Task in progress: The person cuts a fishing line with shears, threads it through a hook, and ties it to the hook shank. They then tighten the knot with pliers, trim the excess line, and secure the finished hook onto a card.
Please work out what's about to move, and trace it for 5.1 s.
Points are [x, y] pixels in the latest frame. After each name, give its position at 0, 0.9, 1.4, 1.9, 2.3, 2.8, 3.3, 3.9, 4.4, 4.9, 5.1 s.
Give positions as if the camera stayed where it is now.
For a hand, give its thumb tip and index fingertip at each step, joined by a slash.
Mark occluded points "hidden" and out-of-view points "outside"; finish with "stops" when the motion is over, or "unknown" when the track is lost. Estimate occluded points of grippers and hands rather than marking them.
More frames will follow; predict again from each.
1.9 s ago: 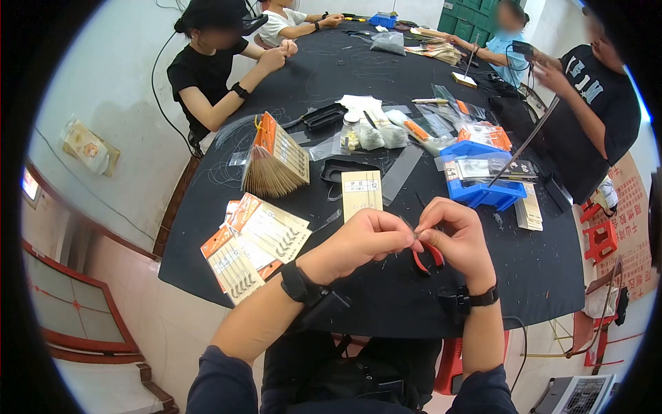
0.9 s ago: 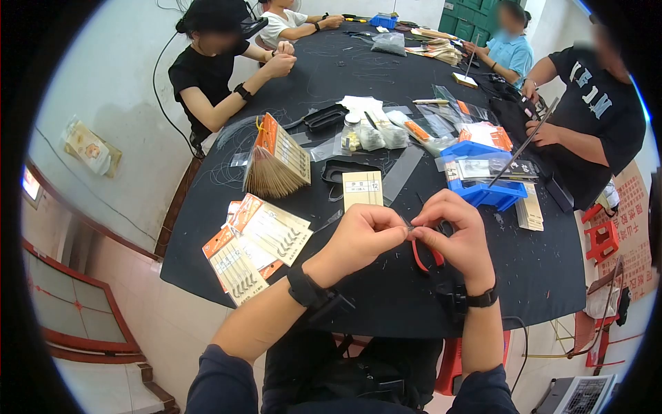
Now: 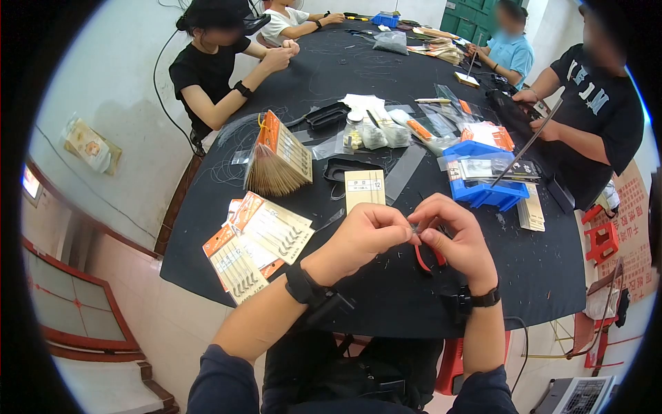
left hand: [409, 232]/[413, 238] [412, 238]/[413, 246] [408, 238]/[410, 246] [407, 238]/[409, 246] [409, 238]/[410, 248] [410, 238]/[407, 247] stops
right hand: [420, 234]/[415, 221] [417, 236]/[423, 233] [415, 240]/[417, 232] [416, 239]/[419, 232] [416, 237]/[422, 233] [415, 241]/[424, 239] [414, 243]/[416, 237] [414, 241]/[418, 234] [415, 242]/[422, 238] [411, 243]/[416, 237] [411, 245]/[414, 235]

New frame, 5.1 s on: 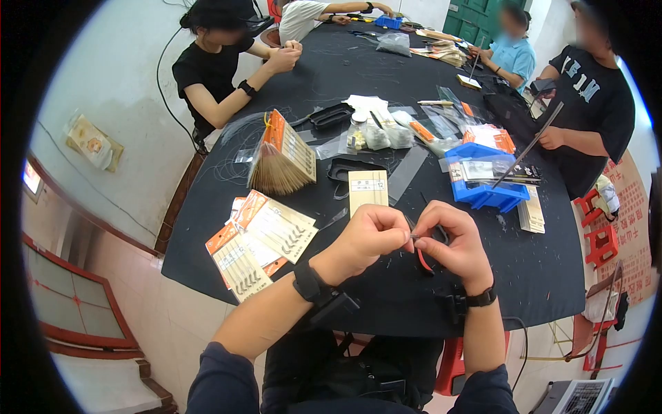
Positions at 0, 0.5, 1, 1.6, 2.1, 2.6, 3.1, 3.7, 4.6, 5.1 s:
red-handled needle-nose pliers: [424, 253] [424, 253] [433, 237] [427, 222] [421, 226] [422, 226] [418, 229] [427, 225] [416, 234] [413, 236]
small fishing hook with line: [412, 237] [400, 217] [395, 213] [395, 209] [398, 214] stops
left hand: [408, 235]/[406, 243] [394, 216]/[397, 225] [388, 208]/[393, 219] [385, 209]/[387, 214] [389, 215]/[389, 219] [393, 219]/[389, 222] [393, 218]/[389, 222] [390, 215]/[392, 221] [394, 219]/[389, 223] [394, 219]/[389, 223]
right hand: [415, 244]/[418, 234] [427, 248]/[446, 247] [439, 238]/[434, 253] [425, 245]/[434, 244] [420, 251]/[425, 248] [421, 250]/[426, 249] [420, 243]/[423, 250] [423, 247]/[434, 243] [417, 258]/[428, 253] [420, 255]/[423, 259]

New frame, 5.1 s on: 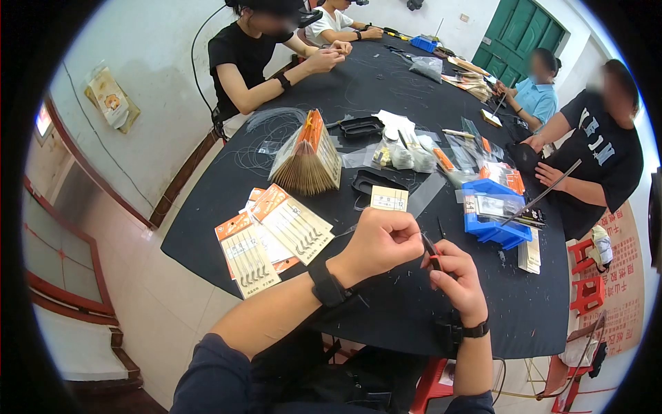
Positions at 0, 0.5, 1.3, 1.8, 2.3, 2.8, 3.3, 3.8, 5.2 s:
red-handled needle-nose pliers: [434, 259] [443, 258] [455, 254] [456, 254] [449, 250] [443, 257] [439, 257] [437, 258] [442, 268]
small fishing hook with line: [422, 235] [423, 233] [430, 259] [430, 261] [422, 229] [424, 234] [424, 236] [423, 236] [425, 240]
left hand: [416, 240]/[411, 243] [415, 238]/[412, 243] [421, 265]/[415, 265] [422, 264]/[417, 266] [415, 232]/[413, 239] [416, 238]/[413, 243] [417, 241]/[414, 246] [416, 240]/[413, 244] [420, 244]/[421, 252]
right hand: [433, 277]/[434, 282] [434, 277]/[436, 274] [433, 268]/[440, 252] [437, 265]/[443, 254] [444, 267]/[447, 266] [436, 276]/[441, 271] [433, 277]/[436, 273] [433, 275]/[436, 273] [460, 262]/[469, 286]

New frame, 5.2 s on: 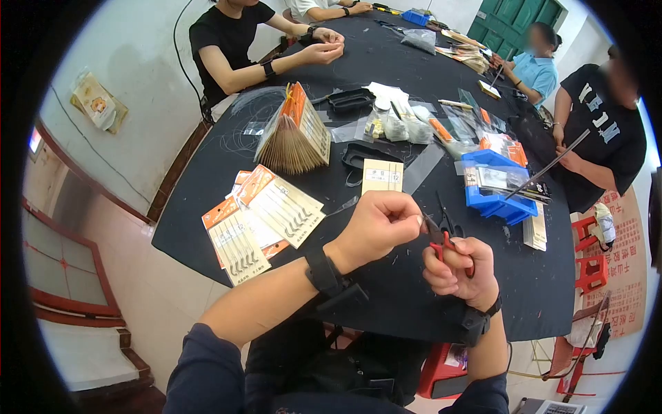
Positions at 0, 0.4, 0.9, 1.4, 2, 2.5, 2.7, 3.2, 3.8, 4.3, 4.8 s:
red-handled needle-nose pliers: [443, 246] [493, 220] [447, 235] [442, 241] stops
right hand: [462, 240]/[473, 267] [493, 237]/[488, 259] [435, 261]/[446, 252] [432, 265]/[441, 255] [431, 267]/[439, 257] [432, 267]/[438, 264] [432, 264]/[437, 266] [445, 257]/[452, 278] [458, 249]/[470, 279] [458, 245]/[473, 277] [463, 243]/[473, 275]

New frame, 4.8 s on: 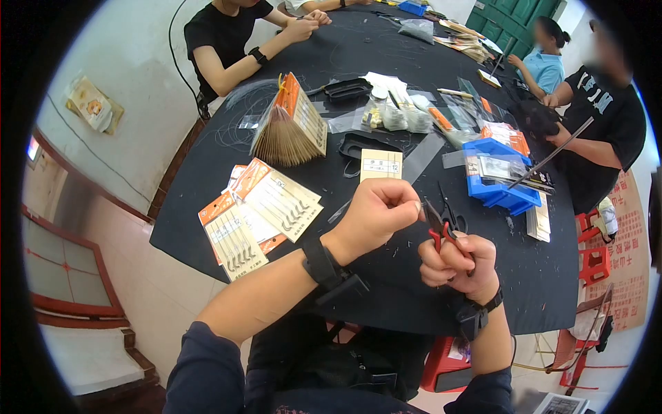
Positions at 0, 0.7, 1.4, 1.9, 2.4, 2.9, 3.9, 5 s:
red-handled needle-nose pliers: [443, 235] [476, 220] [476, 224] [459, 206] [469, 207] [449, 220] [439, 223] [444, 234]
small fishing hook with line: [421, 205] [434, 232] [434, 234] [420, 198] [417, 194] [422, 198] [421, 200] [423, 205]
left hand: [414, 208]/[415, 217] [423, 235]/[422, 242] [423, 237]/[422, 244] [410, 200]/[411, 211] [407, 196]/[407, 205] [411, 201]/[412, 209] [412, 205]/[412, 212] [417, 208]/[419, 219]
right hand: [466, 235]/[477, 267] [437, 244]/[441, 221] [441, 240]/[447, 230] [456, 217]/[465, 226] [467, 214]/[467, 231] [445, 246]/[457, 244] [440, 249]/[451, 247] [462, 239]/[450, 261]

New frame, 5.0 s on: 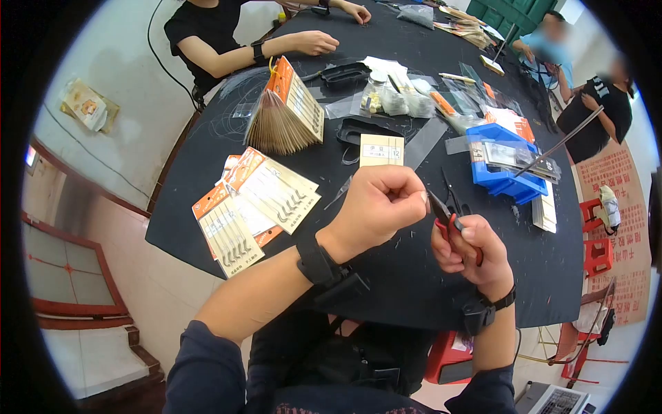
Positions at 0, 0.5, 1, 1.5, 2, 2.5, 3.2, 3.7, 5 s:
red-handled needle-nose pliers: [450, 225] [455, 229] [456, 232] [458, 232] [506, 188] [434, 215] [442, 225] stops
small fishing hook with line: [427, 194] [429, 198] [430, 200] [432, 202] [427, 195] [429, 205] [440, 225] [439, 226] [438, 220]
left hand: [421, 196]/[422, 208] [423, 201]/[423, 212] [421, 203]/[422, 213] [422, 206]/[422, 215] [420, 197]/[419, 209] [423, 206]/[424, 217] [428, 228]/[425, 236] [428, 230]/[428, 238] [429, 222]/[428, 231]
right hand: [469, 230]/[456, 253] [476, 225]/[481, 257] [475, 225]/[484, 255] [476, 222]/[487, 254] [504, 197]/[502, 213] [433, 231]/[443, 230] [445, 233]/[448, 218] [448, 232]/[452, 223] [446, 224]/[450, 213]

